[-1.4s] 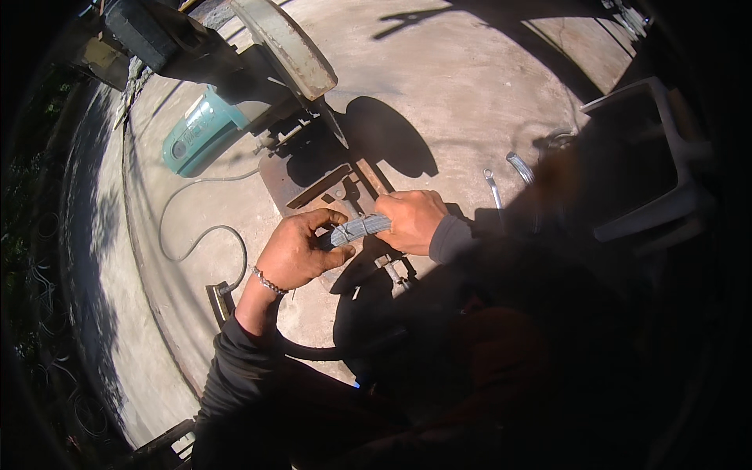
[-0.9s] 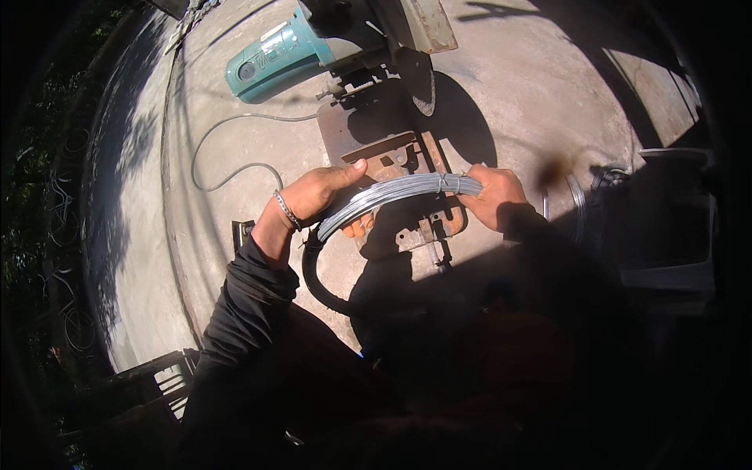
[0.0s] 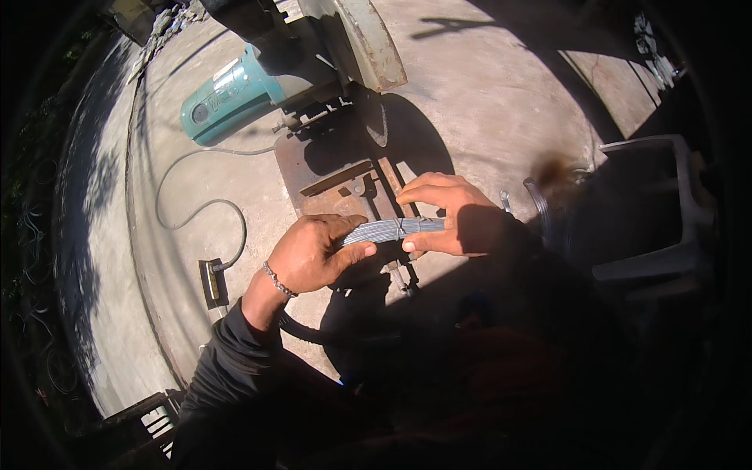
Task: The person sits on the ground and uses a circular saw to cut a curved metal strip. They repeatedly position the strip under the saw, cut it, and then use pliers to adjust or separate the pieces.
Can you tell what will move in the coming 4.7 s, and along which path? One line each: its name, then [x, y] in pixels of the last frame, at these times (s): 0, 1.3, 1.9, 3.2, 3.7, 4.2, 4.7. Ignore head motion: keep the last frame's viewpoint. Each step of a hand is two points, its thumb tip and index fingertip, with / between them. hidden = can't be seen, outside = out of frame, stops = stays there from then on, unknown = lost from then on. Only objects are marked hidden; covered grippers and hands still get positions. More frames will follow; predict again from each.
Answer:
curved bundle of silver wire: [358, 234] [335, 206] [369, 224] [371, 260] [376, 263] [380, 265] [383, 268]
flat metal hand tool with black handle: hidden hidden [545, 303] [420, 303] [424, 300] [456, 297] [451, 296]
left hand: [373, 251]/[362, 229] [338, 217]/[320, 217] [367, 242]/[353, 231] [377, 284]/[389, 233] [380, 291]/[397, 228] [384, 290]/[407, 233] [386, 291]/[391, 261]
right hand: [411, 248]/[405, 203] [523, 288]/[541, 286] [537, 308]/[537, 306] [413, 356]/[415, 354] [415, 350]/[421, 339] [422, 346]/[426, 342] [426, 344]/[435, 327]

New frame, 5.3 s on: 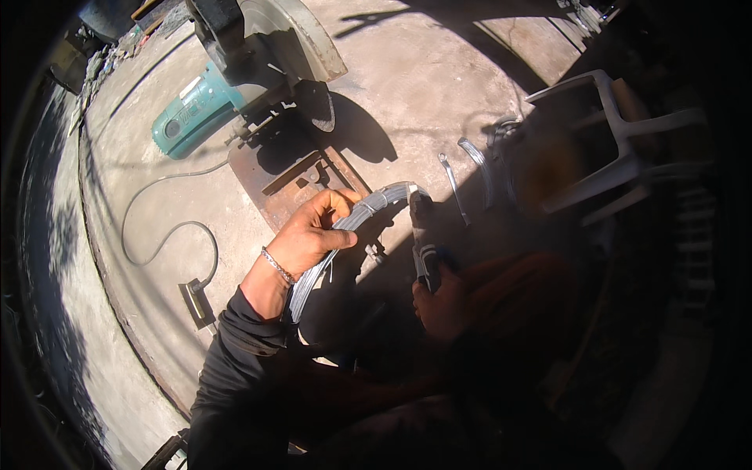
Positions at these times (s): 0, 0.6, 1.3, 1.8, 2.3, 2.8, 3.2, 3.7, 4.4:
curved bundle of silver wire: [348, 223] [364, 250] [488, 316] [519, 317] [522, 321] [433, 298] [339, 254] [331, 186] [340, 172]
flat metal hand tool with black handle: [422, 243] [469, 232] [542, 296] [563, 303] [565, 271] [555, 263] hidden hidden hidden
left hand: [356, 241]/[346, 220] [387, 264]/[374, 267] [498, 324]/[483, 296] [524, 333]/[507, 310] [530, 332]/[499, 295] [439, 321]/[415, 278] [337, 262]/[341, 236] [336, 201]/[322, 190] [345, 182]/[323, 176]
right hand: [410, 287]/[410, 278] [488, 297]/[483, 252] [577, 330]/[561, 278] [598, 319]/[575, 279] [596, 312]/[573, 271] [567, 294]/[567, 261] [503, 294]/[515, 274] [411, 213]/[421, 173] [391, 184]/[397, 173]

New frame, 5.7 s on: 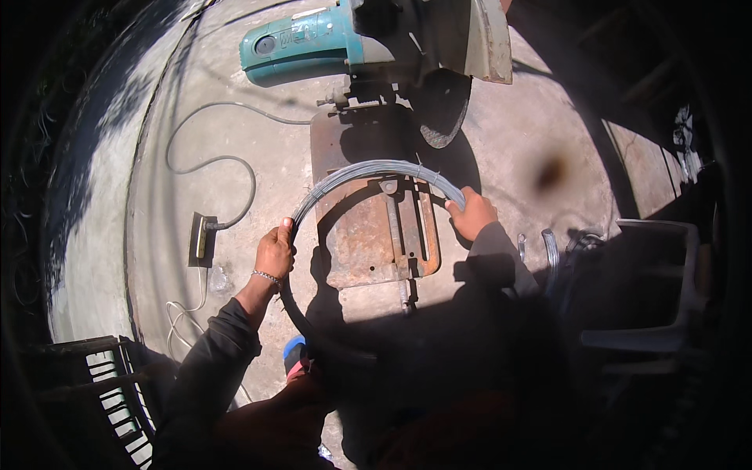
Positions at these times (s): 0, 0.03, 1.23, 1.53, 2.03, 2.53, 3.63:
left hand: [286, 222]/[294, 245] [286, 218]/[293, 243] [303, 218]/[306, 242] [296, 229]/[301, 252] [295, 235]/[297, 255] [296, 230]/[298, 250] [301, 243]/[299, 262]
right hand: [448, 208]/[460, 205] [447, 202]/[459, 200] [448, 204]/[456, 203] [442, 202]/[447, 206] [436, 200]/[438, 202] [444, 195]/[451, 197] [435, 191]/[442, 186]

